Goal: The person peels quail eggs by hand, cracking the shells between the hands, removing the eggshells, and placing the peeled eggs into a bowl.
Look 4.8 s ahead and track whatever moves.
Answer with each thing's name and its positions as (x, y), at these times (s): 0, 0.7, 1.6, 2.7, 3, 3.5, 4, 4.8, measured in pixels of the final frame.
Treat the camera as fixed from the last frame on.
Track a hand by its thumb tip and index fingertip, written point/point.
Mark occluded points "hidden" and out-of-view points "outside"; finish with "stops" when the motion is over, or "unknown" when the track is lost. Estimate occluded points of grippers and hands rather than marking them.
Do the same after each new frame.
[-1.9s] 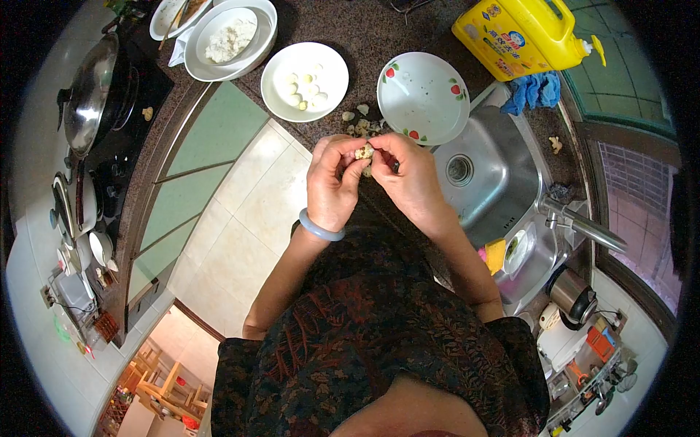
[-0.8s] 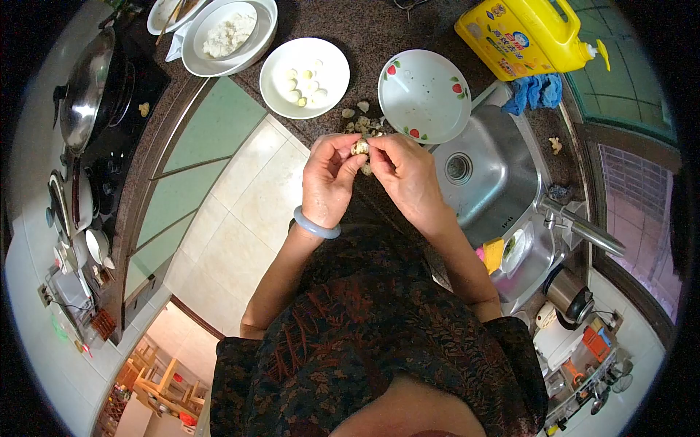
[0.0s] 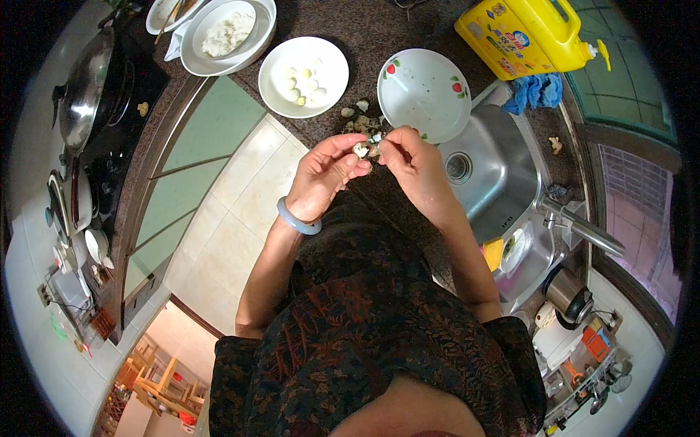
left hand: (355, 157)/(363, 137) (366, 162)/(366, 146) (353, 150)/(355, 125) (361, 152)/(350, 137) (362, 152)/(351, 138) (363, 154)/(349, 138) (363, 154)/(352, 136) (359, 150)/(354, 130)
right hand: (384, 149)/(387, 148) (381, 159)/(377, 146) (383, 145)/(386, 142) (369, 150)/(374, 138) (370, 150)/(375, 139) (369, 150)/(377, 142) (372, 151)/(377, 143) (368, 146)/(372, 134)

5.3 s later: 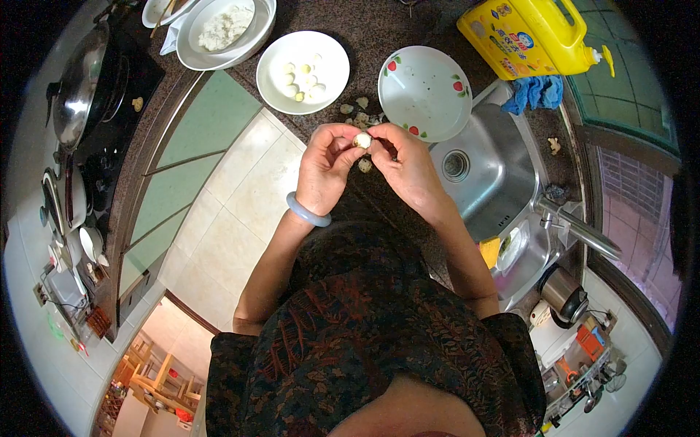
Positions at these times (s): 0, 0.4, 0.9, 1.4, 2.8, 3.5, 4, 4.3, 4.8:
quail egg: (363, 140) (362, 141) (356, 141) (356, 144) (358, 139) (349, 133) stops

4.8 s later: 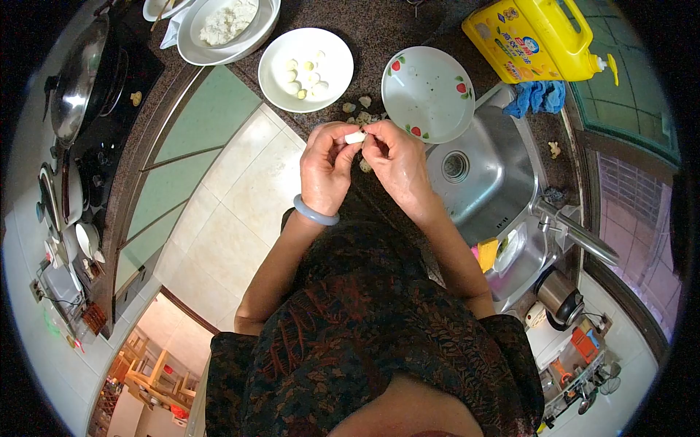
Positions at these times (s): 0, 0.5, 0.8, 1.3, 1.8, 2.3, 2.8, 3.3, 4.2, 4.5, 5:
quail egg: (354, 138) (348, 131) (341, 124) (358, 86) (373, 52) hidden hidden hidden hidden hidden hidden
speckled quail egg: hidden hidden hidden hidden (379, 147) (376, 147) (379, 143) (388, 168) (388, 170) (387, 169) (393, 164)
left hand: (356, 146)/(355, 130) (344, 135)/(348, 122) (331, 121)/(345, 121) (411, 94)/(418, 81) (376, 54)/(372, 41) (293, 73)/(297, 57) (372, 154)/(373, 137) (373, 177)/(373, 163) (361, 174)/(368, 164) (363, 170)/(368, 162) (369, 170)/(372, 159)
right hand: (367, 139)/(371, 131) (375, 134)/(375, 130) (373, 143)/(377, 129) (432, 106)/(438, 102) (430, 118)/(435, 101) (377, 150)/(377, 139) (385, 145)/(379, 147) (386, 173)/(392, 162) (389, 170)/(392, 162) (387, 170)/(393, 160) (394, 168)/(397, 160)

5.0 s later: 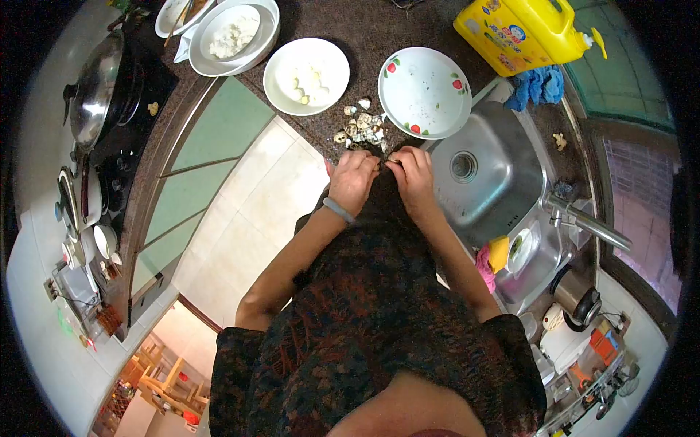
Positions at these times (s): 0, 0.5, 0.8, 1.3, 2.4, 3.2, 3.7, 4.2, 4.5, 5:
speckled quail egg: (393, 160) hidden hidden hidden hidden hidden hidden hidden hidden (371, 157)
left hand: (372, 169)/(374, 157) (367, 170)/(368, 161) (356, 156)/(358, 143) (365, 161)/(360, 138) (380, 151)/(360, 108) (379, 163)/(375, 139) (374, 156)/(370, 139) (369, 153)/(365, 137) (367, 156)/(362, 135) (363, 150)/(359, 126)
right hand: (395, 164)/(397, 156) (389, 165)/(389, 153) (383, 156)/(383, 147) (372, 152)/(371, 141) (416, 145)/(376, 130) (386, 159)/(388, 147) (381, 154)/(379, 140) (378, 151)/(380, 140) (380, 148)/(383, 140) (377, 143)/(379, 137)

